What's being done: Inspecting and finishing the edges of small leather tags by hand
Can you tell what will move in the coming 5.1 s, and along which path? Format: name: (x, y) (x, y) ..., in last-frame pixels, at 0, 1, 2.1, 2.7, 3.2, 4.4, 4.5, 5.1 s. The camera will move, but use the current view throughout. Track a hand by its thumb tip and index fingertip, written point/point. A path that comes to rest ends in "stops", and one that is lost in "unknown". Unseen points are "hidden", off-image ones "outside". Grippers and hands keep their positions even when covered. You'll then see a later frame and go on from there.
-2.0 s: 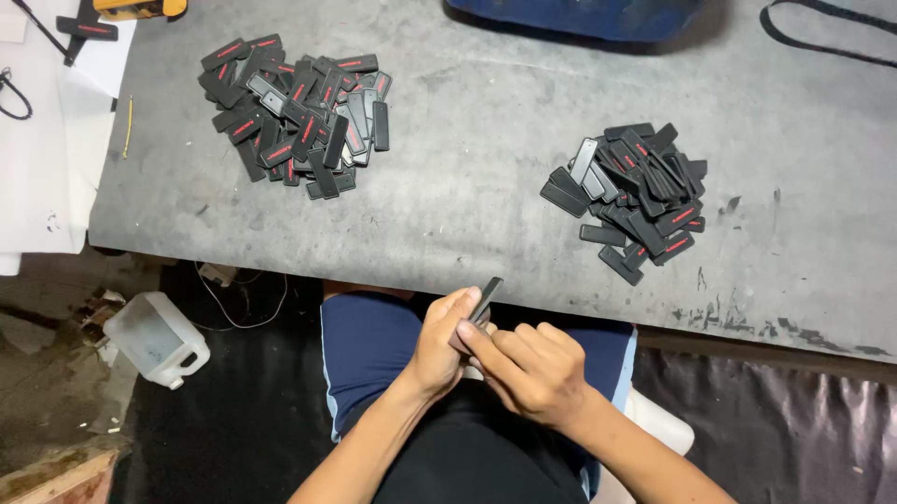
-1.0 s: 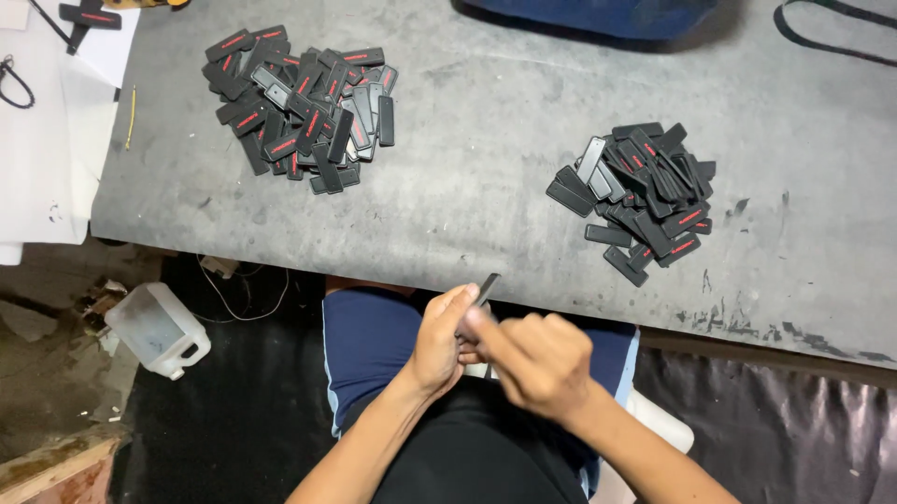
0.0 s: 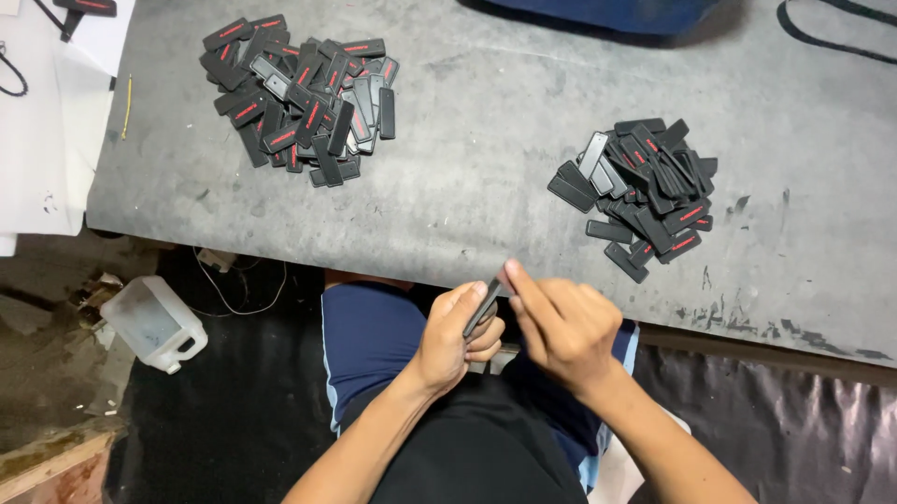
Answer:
small piece of sandpaper: (506, 277) (512, 325) (512, 307) (511, 313) (509, 310) (490, 314) (490, 310) (494, 286)
left hand: (487, 282)/(477, 318) (502, 313)/(505, 310) (507, 305)/(507, 313) (496, 303)/(500, 306) (507, 308)/(511, 314) (479, 301)/(485, 313) (486, 306)/(491, 312) (482, 295)/(497, 318)
right hand: (516, 299)/(511, 268) (529, 342)/(520, 311) (529, 324)/(517, 294) (527, 331)/(514, 301) (527, 328)/(514, 297) (508, 336)/(500, 304) (507, 329)/(498, 299) (510, 305)/(497, 276)

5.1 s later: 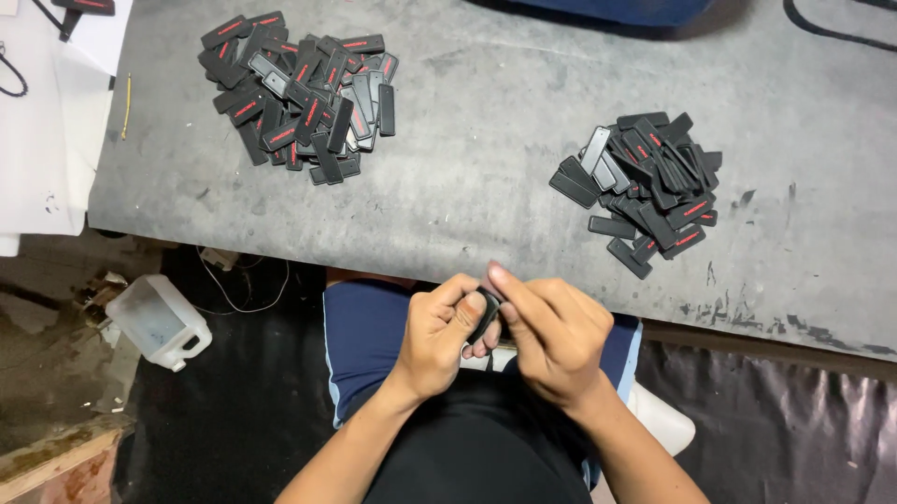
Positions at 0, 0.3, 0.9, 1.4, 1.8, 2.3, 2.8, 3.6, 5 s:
black leather tag with red lettering: (485, 315) (479, 321) (485, 316) (479, 312) (483, 306) (472, 304) (487, 297) (415, 229) (349, 154)
black leather tag: (569, 190) (569, 190) (569, 190) (569, 190) (569, 190) (569, 190) (569, 190) (569, 190) (478, 273)
small piece of sandpaper: (492, 281) (485, 288) (509, 278) (499, 302) (505, 299) (556, 289) (542, 270) (532, 255) (520, 267)
left hand: (480, 291)/(496, 314) (475, 291)/(497, 313) (484, 299)/(498, 315) (500, 308)/(500, 320) (495, 300)/(497, 309) (494, 299)/(492, 304) (507, 311)/(498, 281) (413, 224)/(402, 215) (473, 231)/(485, 261)
right hand: (507, 301)/(495, 272) (501, 307)/(489, 278) (529, 297)/(507, 269) (515, 324)/(499, 299) (522, 319)/(508, 292) (531, 296)/(546, 246) (526, 286)/(538, 244) (513, 257)/(532, 228) (529, 277)/(516, 247)

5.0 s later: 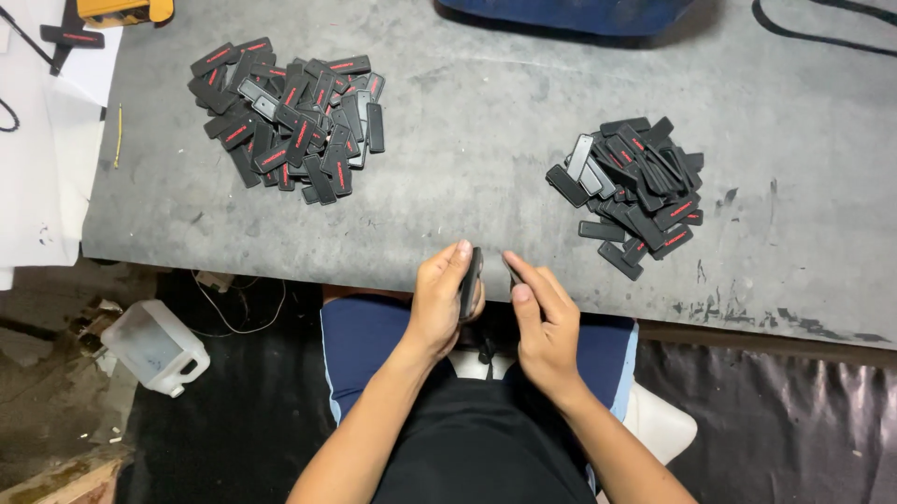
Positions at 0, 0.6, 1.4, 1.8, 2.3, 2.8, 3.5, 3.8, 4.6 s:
black leather tag: (471, 283) (473, 303) (471, 317) (463, 325) (470, 323) (478, 312) (485, 291) (475, 312) (469, 315)
small piece of sandpaper: (513, 274) (475, 296) (487, 285) (475, 312) (482, 295) (495, 281) (470, 325) (483, 298) (484, 285)
left hand: (466, 242)/(479, 270) (476, 257)/(491, 286) (483, 268)/(491, 297) (478, 275)/(484, 303) (484, 271)/(490, 295) (491, 260)/(497, 285) stops
right hand: (522, 284)/(508, 255) (488, 322)/(475, 292) (500, 308)/(491, 278) (495, 338)/(481, 309) (497, 322)/(485, 290) (512, 300)/(500, 271) (497, 330)/(476, 315) (508, 317)/(489, 288) (508, 313)/(489, 279)

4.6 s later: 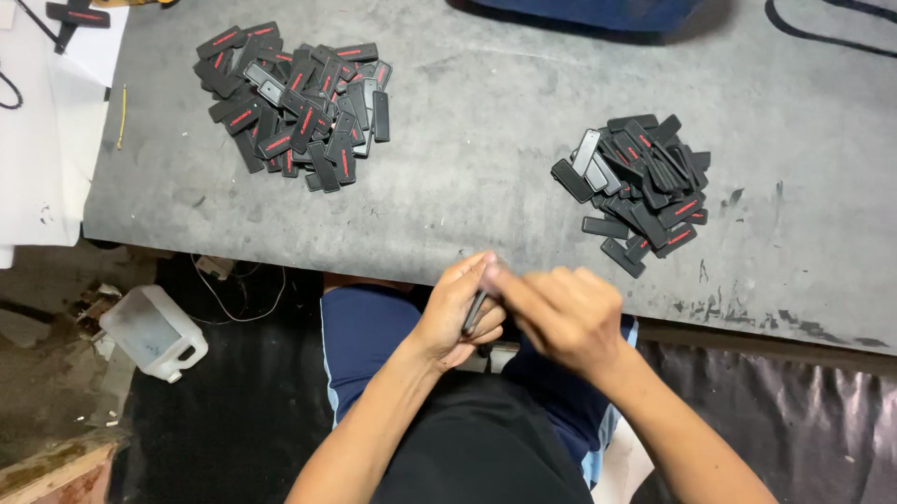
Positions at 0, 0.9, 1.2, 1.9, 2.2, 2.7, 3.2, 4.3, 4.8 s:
black leather tag: (474, 308) (487, 284) (482, 288) (474, 304) (479, 289) (475, 298) (472, 297) (468, 291) (467, 287)
small piece of sandpaper: (489, 279) (466, 319) (464, 332) (537, 249) (525, 287) (502, 288) (500, 290) stops
left hand: (492, 253)/(496, 279) (495, 252)/(496, 279) (492, 252)/(497, 283) (469, 255)/(488, 288) (478, 271)/(485, 281) (499, 288)/(506, 305) (499, 290)/(501, 305) (488, 291)/(487, 301) (484, 285)/(487, 298)
right hand: (513, 307)/(494, 272) (491, 342)/(467, 311) (493, 346)/(473, 314) (552, 259)/(530, 235) (538, 300)/(517, 272) (517, 300)/(497, 272) (516, 303)/(493, 275) (514, 314)/(502, 281) (516, 317)/(505, 283)

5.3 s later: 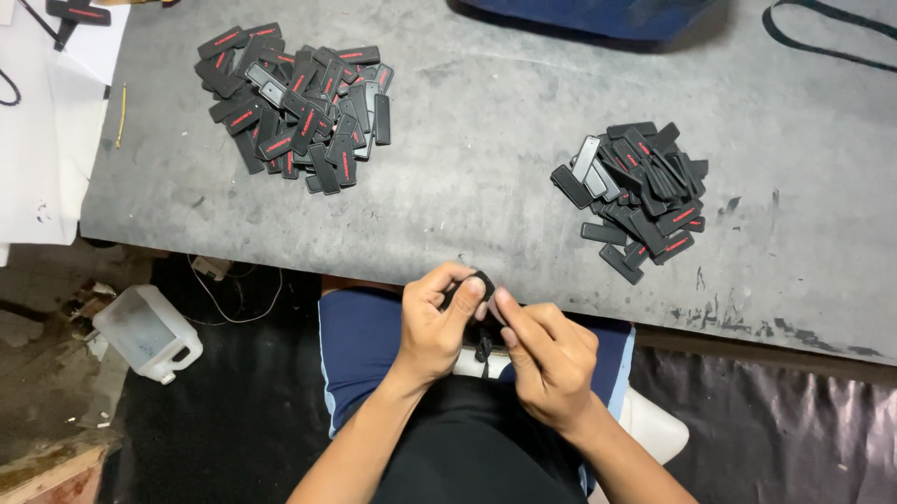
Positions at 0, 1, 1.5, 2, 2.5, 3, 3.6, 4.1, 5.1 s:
black leather tag: (472, 284) (484, 291) (471, 298) (473, 290) (463, 311) (470, 304) (477, 289) (472, 305) (471, 299)
small piece of sandpaper: (498, 308) (554, 308) (470, 302) (458, 319) (474, 291) (488, 273) (462, 313) (491, 273) (452, 336)
left hand: (480, 281)/(482, 297) (490, 299)/(474, 285) (468, 258)/(475, 296) (479, 258)/(479, 300) stops
right hand: (511, 326)/(503, 296) (519, 307)/(541, 263) (484, 322)/(474, 298) (474, 342)/(461, 314) (488, 318)/(475, 290) (499, 293)/(490, 267) (483, 337)/(464, 306) (503, 292)/(494, 265) (471, 350)/(456, 329)

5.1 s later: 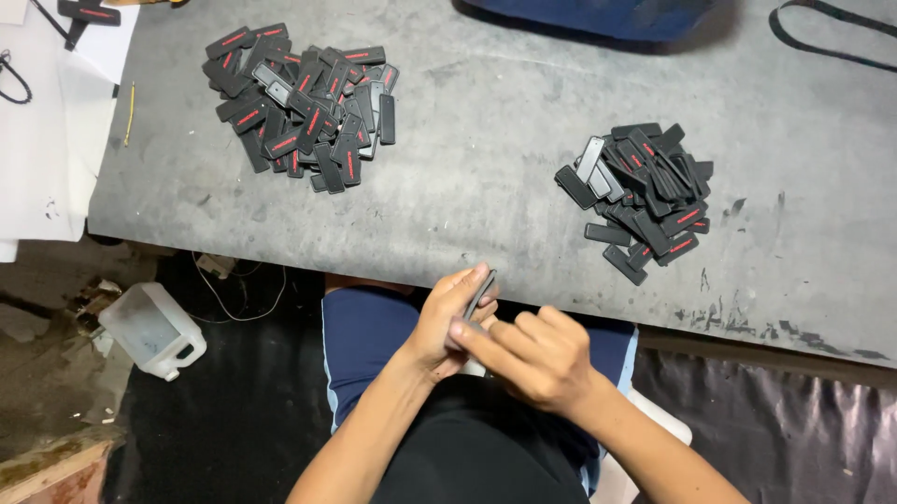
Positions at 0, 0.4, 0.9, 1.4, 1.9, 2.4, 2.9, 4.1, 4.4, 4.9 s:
small piece of sandpaper: (457, 336) (491, 282) (473, 313) (537, 243) (496, 298) (500, 306) (503, 302) (503, 292) (502, 287) (492, 295)
left hand: (485, 264)/(483, 300) (486, 263)/(483, 302) (487, 266)/(481, 304) (475, 267)/(486, 304) (507, 295)/(502, 316) (494, 295)/(491, 316) (496, 291)/(494, 313) (509, 291)/(512, 311) (504, 284)/(508, 302) (483, 286)/(503, 309)
right hand: (475, 351)/(461, 329) (506, 301)/(497, 274) (495, 337)/(476, 306) (548, 253)/(531, 230) (509, 309)/(495, 284) (514, 313)/(495, 290) (515, 313)/(496, 288) (516, 303)/(497, 277) (517, 301)/(500, 277) (507, 310)/(491, 280)

